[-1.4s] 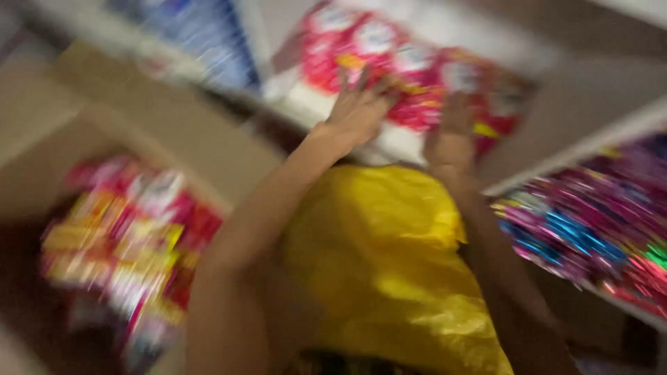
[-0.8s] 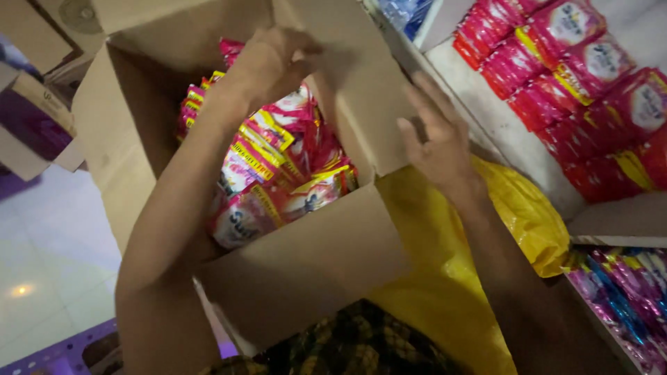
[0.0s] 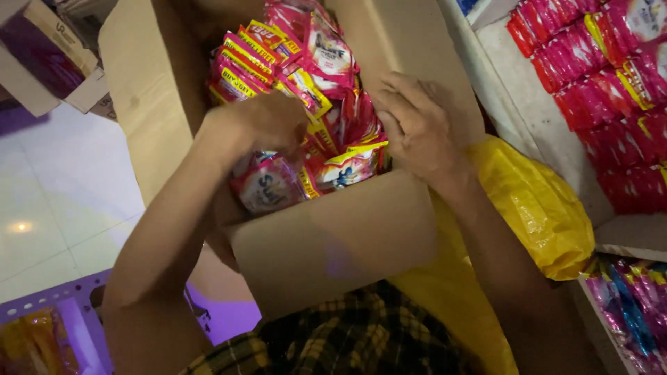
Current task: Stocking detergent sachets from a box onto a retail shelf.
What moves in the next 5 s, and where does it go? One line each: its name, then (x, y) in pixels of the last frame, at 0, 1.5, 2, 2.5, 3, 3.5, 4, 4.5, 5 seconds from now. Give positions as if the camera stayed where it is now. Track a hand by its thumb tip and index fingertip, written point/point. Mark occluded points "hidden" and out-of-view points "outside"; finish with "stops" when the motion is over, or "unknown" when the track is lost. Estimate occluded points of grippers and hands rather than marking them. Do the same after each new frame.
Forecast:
pink Surf detergent sachet: (269, 184) (367, 115) (391, 97) (474, 91) (563, 105) (657, 89) outside outside outside
left hand: (294, 166)/(297, 144) (354, 115)/(351, 83) (372, 135)/(383, 67) (461, 99)/(482, 61) (541, 103)/(559, 78) (643, 81)/(665, 51) outside outside (666, 47)/outside
right hand: (380, 113)/(374, 91) (389, 112)/(374, 93) (411, 116)/(403, 85) (512, 104)/(507, 76) (601, 123)/(617, 91) outside outside outside outside

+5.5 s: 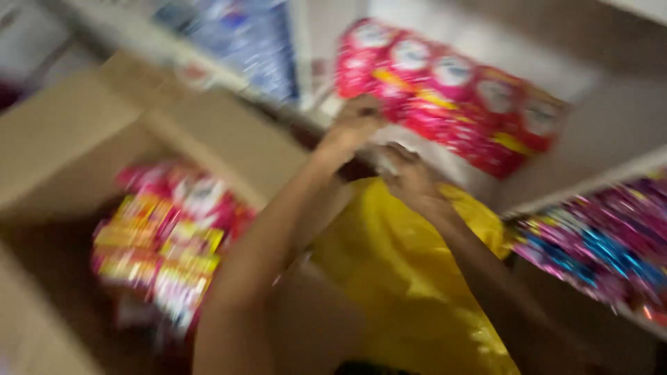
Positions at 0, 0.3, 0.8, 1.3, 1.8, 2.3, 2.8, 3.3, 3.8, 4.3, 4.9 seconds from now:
pink Surf detergent sachet: hidden hidden (188, 322) (188, 322) (188, 322) (193, 317) (225, 277) (224, 244) (228, 237) (224, 234) (218, 236)
left hand: (379, 124)/(382, 115) (316, 194)/(321, 178) (126, 288)/(128, 256) (145, 339)/(158, 312) (143, 326)/(163, 315) (154, 333)/(176, 305) (196, 279)/(207, 249) (201, 232)/(193, 207) (211, 242)/(209, 214) (205, 242)/(190, 205) (207, 241)/(186, 207)
right hand: (381, 171)/(379, 144) (353, 226)/(350, 214) (336, 263)/(333, 252) (282, 291)/(277, 284) (254, 314)/(248, 304) (233, 338)/(212, 291) (228, 323)/(211, 274) (238, 266)/(222, 238) (238, 260)/(221, 237) (238, 253)/(221, 235) (229, 259)/(212, 232)

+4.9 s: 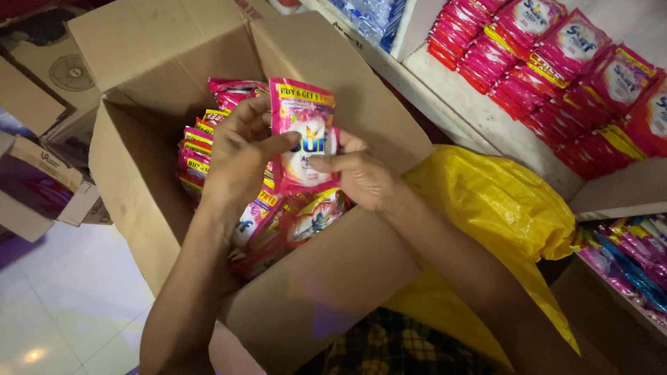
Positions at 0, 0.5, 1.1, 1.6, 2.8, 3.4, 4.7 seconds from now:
pink Surf detergent sachet: (305, 136) (307, 137) (336, 121) (433, 84) outside outside (530, 16)
left hand: (297, 137)/(285, 99) (296, 133)/(291, 106) (318, 151)/(316, 113) (378, 118)/(387, 88) (482, 110)/(498, 75) (479, 114)/(494, 80) (252, 96)/(244, 70)
right hand: (314, 159)/(300, 132) (318, 147)/(309, 120) (346, 150)/(349, 97) (433, 110)/(446, 67) (571, 10)/outside (527, 30)/outside (294, 149)/(278, 125)

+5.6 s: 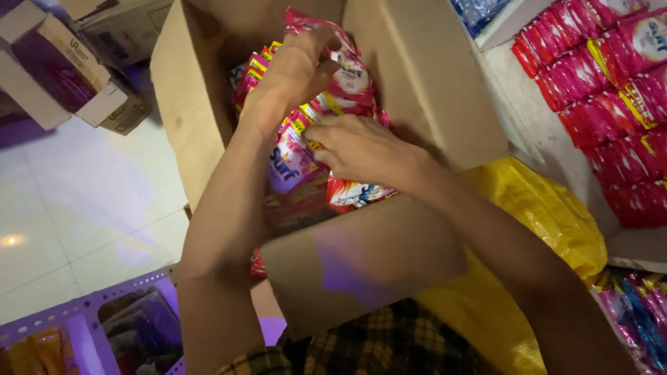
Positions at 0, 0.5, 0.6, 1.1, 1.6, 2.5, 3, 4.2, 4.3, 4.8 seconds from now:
pink Surf detergent sachet: hidden hidden hidden (325, 112) (336, 62) (348, 48) (342, 31) (382, 38) (405, 41) (520, 63)
left hand: (334, 66)/(337, 43) (324, 80)/(337, 62) (330, 83)/(337, 66) (317, 104)/(333, 82) (330, 70)/(341, 47) (341, 41)/(342, 11) (338, 48)/outside (378, 25)/(385, 6) (400, 24)/(406, 6) (518, 23)/(527, 10)
right hand: (318, 155)/(313, 142) (329, 155)/(333, 147) (321, 150)/(309, 138) (343, 88)/(338, 73) (354, 47)/(361, 37) (374, 31)/(374, 23) (369, 45)/(370, 36) (380, 58)/(385, 24) (401, 63)/(409, 28) (530, 80)/(540, 43)

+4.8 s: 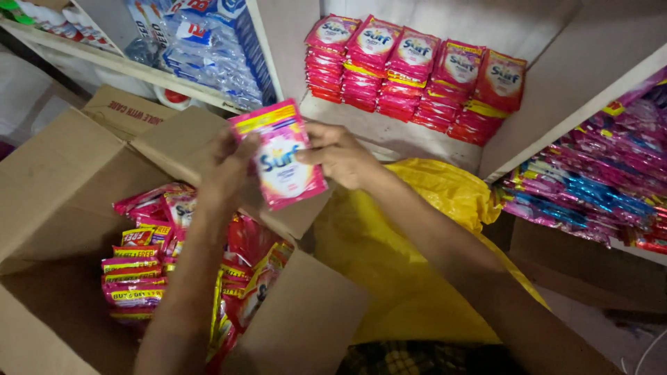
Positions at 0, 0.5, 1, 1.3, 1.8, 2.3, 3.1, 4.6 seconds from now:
pink Surf detergent sachet: (279, 155) (334, 132) (353, 106) (374, 67) (371, 7) (367, 19) (356, 38) (356, 38)
left hand: (256, 137)/(256, 126) (311, 100)/(315, 104) (342, 101)/(335, 99) (345, 87)/(340, 79) (339, 29)/(333, 16) (350, 49)/(339, 28) (346, 41)/(341, 34) (225, 237)/(221, 208)
right hand: (297, 157)/(286, 131) (349, 133)/(340, 111) (367, 106)/(362, 86) (384, 64)/(384, 47) (377, 7)/outside (364, 29)/(358, 4) (371, 50)/(379, 20) (263, 257)/(245, 244)

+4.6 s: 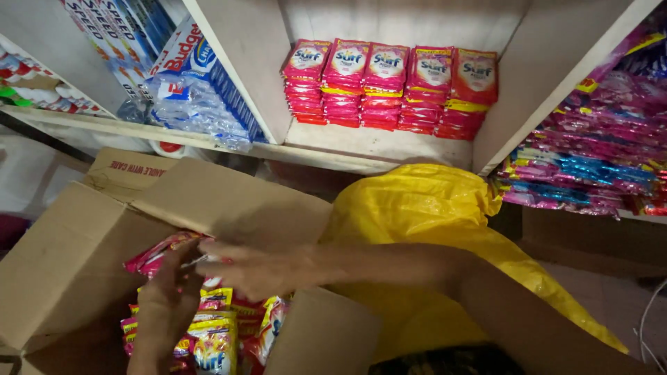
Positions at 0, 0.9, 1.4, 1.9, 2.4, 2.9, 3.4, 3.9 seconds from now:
red-orange Surf detergent sachet: hidden hidden hidden hidden hidden hidden (196, 287) (222, 259)
left hand: (201, 272)/(194, 245) (210, 301)/(206, 296) (211, 284)/(207, 275) (161, 303)/(160, 299) (159, 336)/(158, 328) (163, 339)/(166, 331) (176, 275)/(168, 270) (207, 254)/(197, 240)
right hand: (239, 286)/(219, 277) (227, 309)/(213, 298) (239, 286)/(214, 280) (239, 290)/(226, 283) (234, 298)/(220, 290) (235, 291)/(221, 283) (215, 300)/(190, 276) (237, 268)/(214, 249)

